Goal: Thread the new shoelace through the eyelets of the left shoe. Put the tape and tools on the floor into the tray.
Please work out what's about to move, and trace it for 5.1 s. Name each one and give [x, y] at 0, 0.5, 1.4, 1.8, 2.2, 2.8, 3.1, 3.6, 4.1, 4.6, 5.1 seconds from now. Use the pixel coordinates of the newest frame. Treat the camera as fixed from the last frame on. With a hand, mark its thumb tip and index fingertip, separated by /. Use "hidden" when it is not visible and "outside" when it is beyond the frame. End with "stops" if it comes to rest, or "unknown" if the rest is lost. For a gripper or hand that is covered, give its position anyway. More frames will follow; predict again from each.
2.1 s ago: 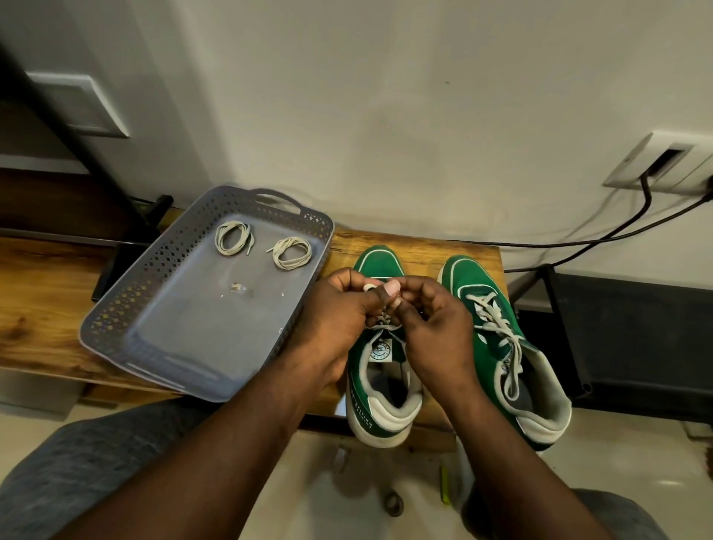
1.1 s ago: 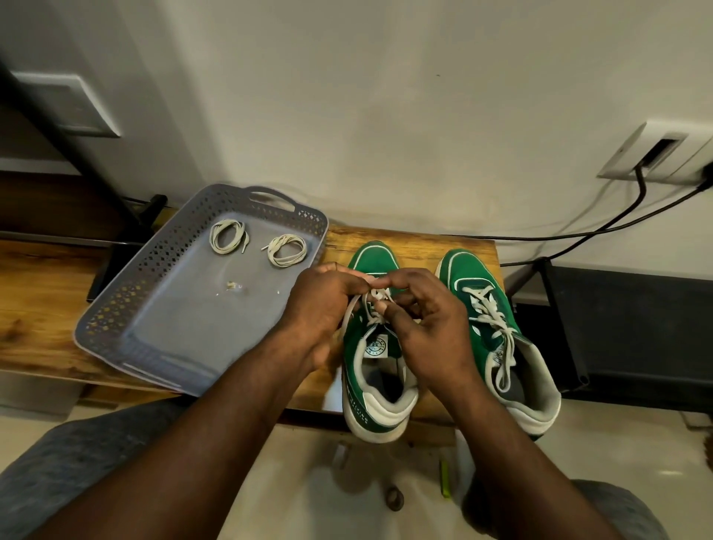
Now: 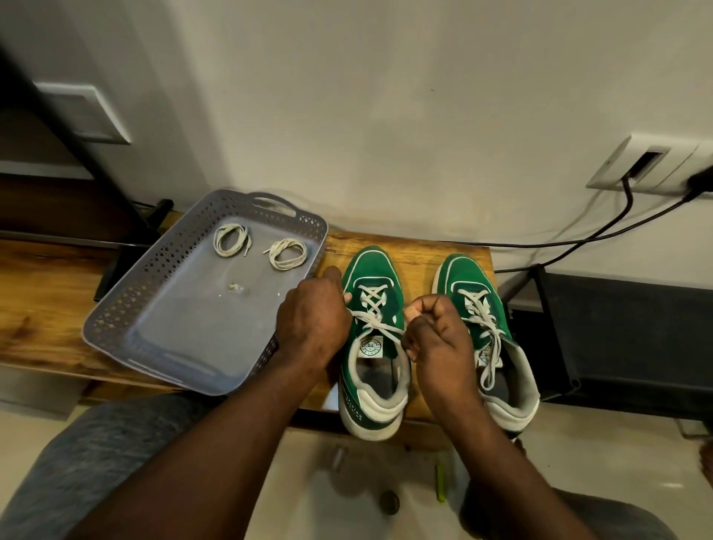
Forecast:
green sneaker: [373, 346] [373, 346] [367, 348] [367, 348] [361, 347] [361, 342] [366, 341] [370, 336] [375, 334] [377, 329] [377, 328]
green sneaker: [489, 342] [489, 342] [489, 342] [489, 342] [489, 342] [489, 342] [489, 342] [489, 342] [468, 345] [453, 338] [453, 349]
left hand: [338, 291]/[335, 286] [365, 313]/[360, 314] [363, 362]/[382, 358] [370, 344]/[358, 329] [360, 344]/[349, 304] [347, 364]/[346, 310] [346, 352]/[349, 306] [353, 341]/[354, 305] [361, 347]/[375, 302] [362, 338]/[371, 293] [373, 356]/[351, 317]
right hand: [414, 314]/[407, 318] [390, 324]/[398, 301] [380, 368]/[377, 356] [371, 376]/[401, 370] [376, 352]/[376, 352] [366, 359]/[367, 354] [368, 361]/[373, 335] [379, 342]/[387, 330] [439, 388]/[454, 347] [416, 376]/[433, 331] [440, 410]/[462, 393]

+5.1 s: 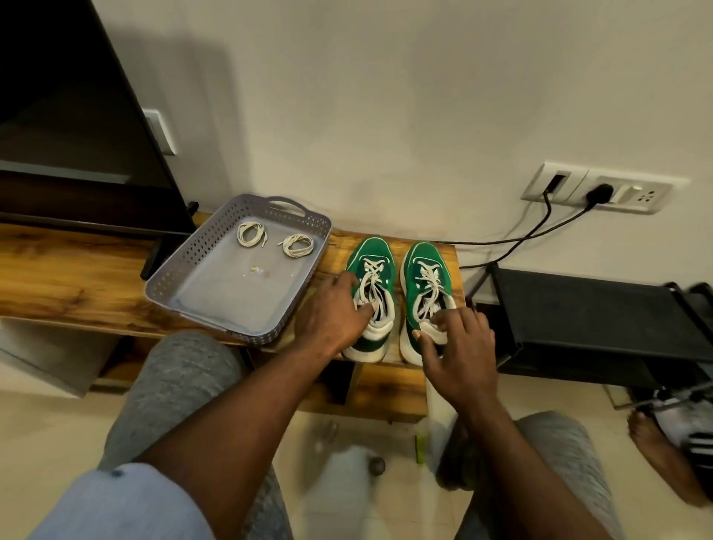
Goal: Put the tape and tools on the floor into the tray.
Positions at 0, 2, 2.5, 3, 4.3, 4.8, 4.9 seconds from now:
small tape roll: [378, 465] [378, 465] [374, 459] [353, 456] [324, 360] [300, 268] [300, 258]
lime green cutter: [420, 449] hidden hidden hidden hidden [288, 286] [288, 275]
small translucent white tool: [330, 432] hidden [320, 458] hidden hidden hidden hidden
right hand: [419, 336]/[434, 325] [380, 466]/[392, 464] [360, 465]/[381, 459] [349, 449]/[358, 445] [294, 369]/[322, 361] [269, 262]/[296, 278] [272, 252]/[298, 269]

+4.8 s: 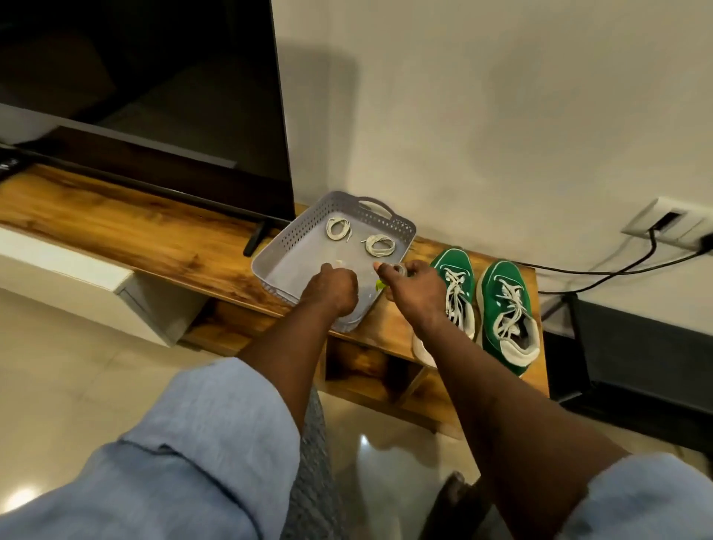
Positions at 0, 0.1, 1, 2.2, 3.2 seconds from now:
gray perforated plastic tray: [334, 257] [334, 258] [364, 280] [380, 286] [375, 287]
small tape roll: [398, 269] [398, 260] [388, 272] [352, 276] [338, 273]
lime green cutter: [381, 284] [382, 273] [383, 289] [364, 277] [350, 275]
left hand: [351, 292]/[359, 287] [361, 299]/[370, 294] [345, 287]/[349, 277] [315, 265]/[320, 245] [317, 277]/[317, 254]
right hand: [373, 260]/[391, 278] [377, 251]/[393, 269] [371, 272]/[392, 276] [348, 285]/[359, 267] [336, 287]/[357, 266]

